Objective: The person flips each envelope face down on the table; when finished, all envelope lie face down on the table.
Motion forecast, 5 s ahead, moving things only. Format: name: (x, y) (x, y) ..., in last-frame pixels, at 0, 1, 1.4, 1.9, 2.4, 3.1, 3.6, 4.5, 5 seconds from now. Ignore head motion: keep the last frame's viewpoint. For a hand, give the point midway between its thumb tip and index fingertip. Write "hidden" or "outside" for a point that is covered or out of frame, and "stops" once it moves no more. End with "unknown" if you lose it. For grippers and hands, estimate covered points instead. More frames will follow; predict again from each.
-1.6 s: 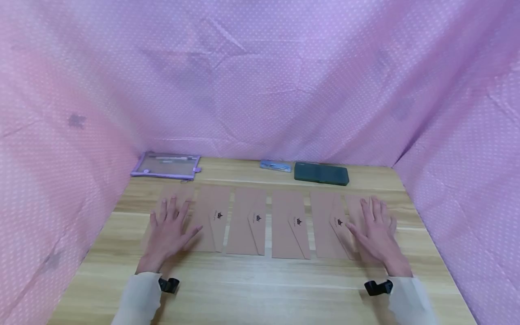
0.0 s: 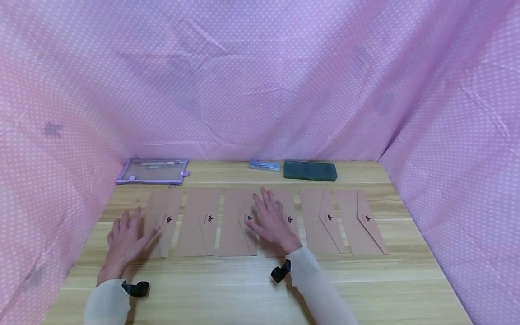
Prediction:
left hand: (143, 219) (140, 224) (141, 225) (141, 227) (140, 230) (139, 233) (137, 235) (127, 238) (135, 233)
right hand: (247, 209) (192, 228) (180, 233) (165, 239) (159, 242) (157, 247) (156, 246) (157, 246) (158, 240)

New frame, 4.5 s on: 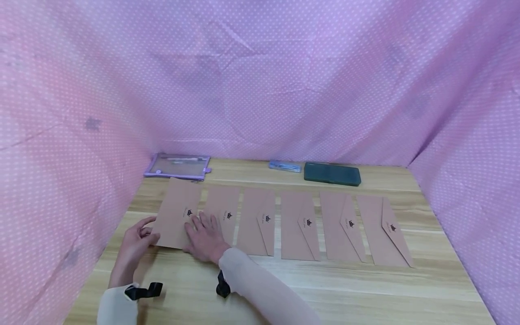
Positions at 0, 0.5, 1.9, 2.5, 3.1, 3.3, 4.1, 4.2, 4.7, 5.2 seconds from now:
brown paper envelope: (176, 214) (181, 212) (193, 210) (199, 209) (199, 213) (200, 215) (200, 217) (200, 217) (197, 216) (191, 215)
left hand: (151, 229) (159, 225) (181, 233) (192, 233) (199, 238) (203, 241) (181, 223) (181, 224) (178, 223) (170, 220)
right hand: (178, 239) (179, 233) (185, 204) (191, 201) (200, 208) (204, 210) stops

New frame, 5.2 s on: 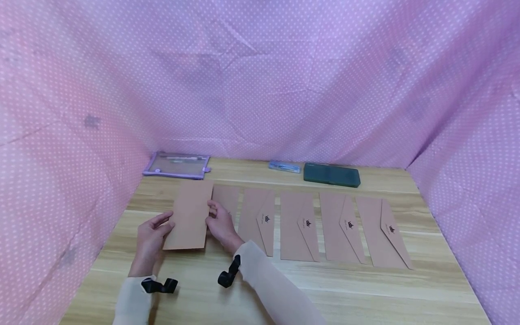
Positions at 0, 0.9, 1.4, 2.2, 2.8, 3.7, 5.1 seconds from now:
brown paper envelope: (190, 215) (177, 215) stops
left hand: (169, 219) (152, 220) (151, 220) (154, 219) (156, 220) (156, 223) (185, 218)
right hand: (202, 212) (189, 223) (187, 226) (188, 229) (191, 230) (191, 229) (217, 211)

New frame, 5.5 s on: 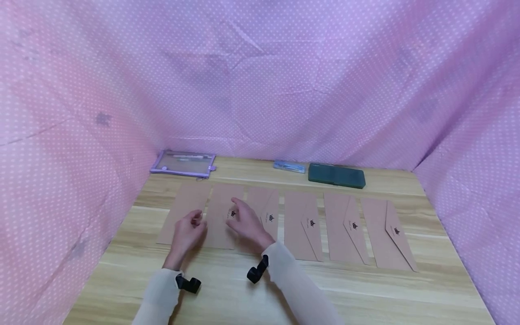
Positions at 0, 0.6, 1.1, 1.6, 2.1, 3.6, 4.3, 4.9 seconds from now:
left hand: (198, 219) (204, 221) (203, 220) (211, 219) (208, 217) (203, 220) (200, 223) (209, 223)
right hand: (226, 210) (227, 220) (227, 227) (228, 227) unknown

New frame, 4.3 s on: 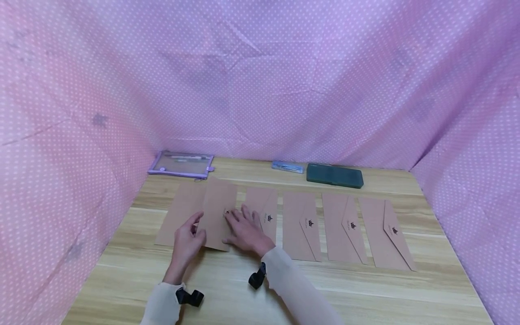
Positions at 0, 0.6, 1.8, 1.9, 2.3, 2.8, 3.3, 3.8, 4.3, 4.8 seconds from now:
brown paper envelope: (217, 214) (223, 212) (234, 208) (234, 209) (234, 212) (233, 217) (231, 217) (231, 217) (228, 217) (222, 216)
left hand: (198, 224) (207, 223) (231, 237) (232, 238) (235, 240) (242, 241) (233, 235) (212, 211) (212, 214) (207, 212)
right hand: (220, 229) (221, 219) (235, 199) (237, 199) (237, 202) (239, 210) (240, 210) (240, 209) (235, 210) (232, 212)

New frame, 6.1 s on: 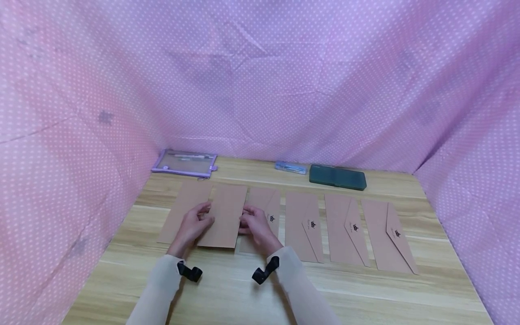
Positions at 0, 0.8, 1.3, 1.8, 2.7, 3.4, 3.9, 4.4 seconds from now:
left hand: (208, 212) (203, 215) (203, 216) (202, 217) (207, 213) (234, 220) (241, 223) (245, 223)
right hand: (238, 214) (240, 212) (238, 213) (238, 214) (251, 212) (266, 212) (267, 215) (266, 222)

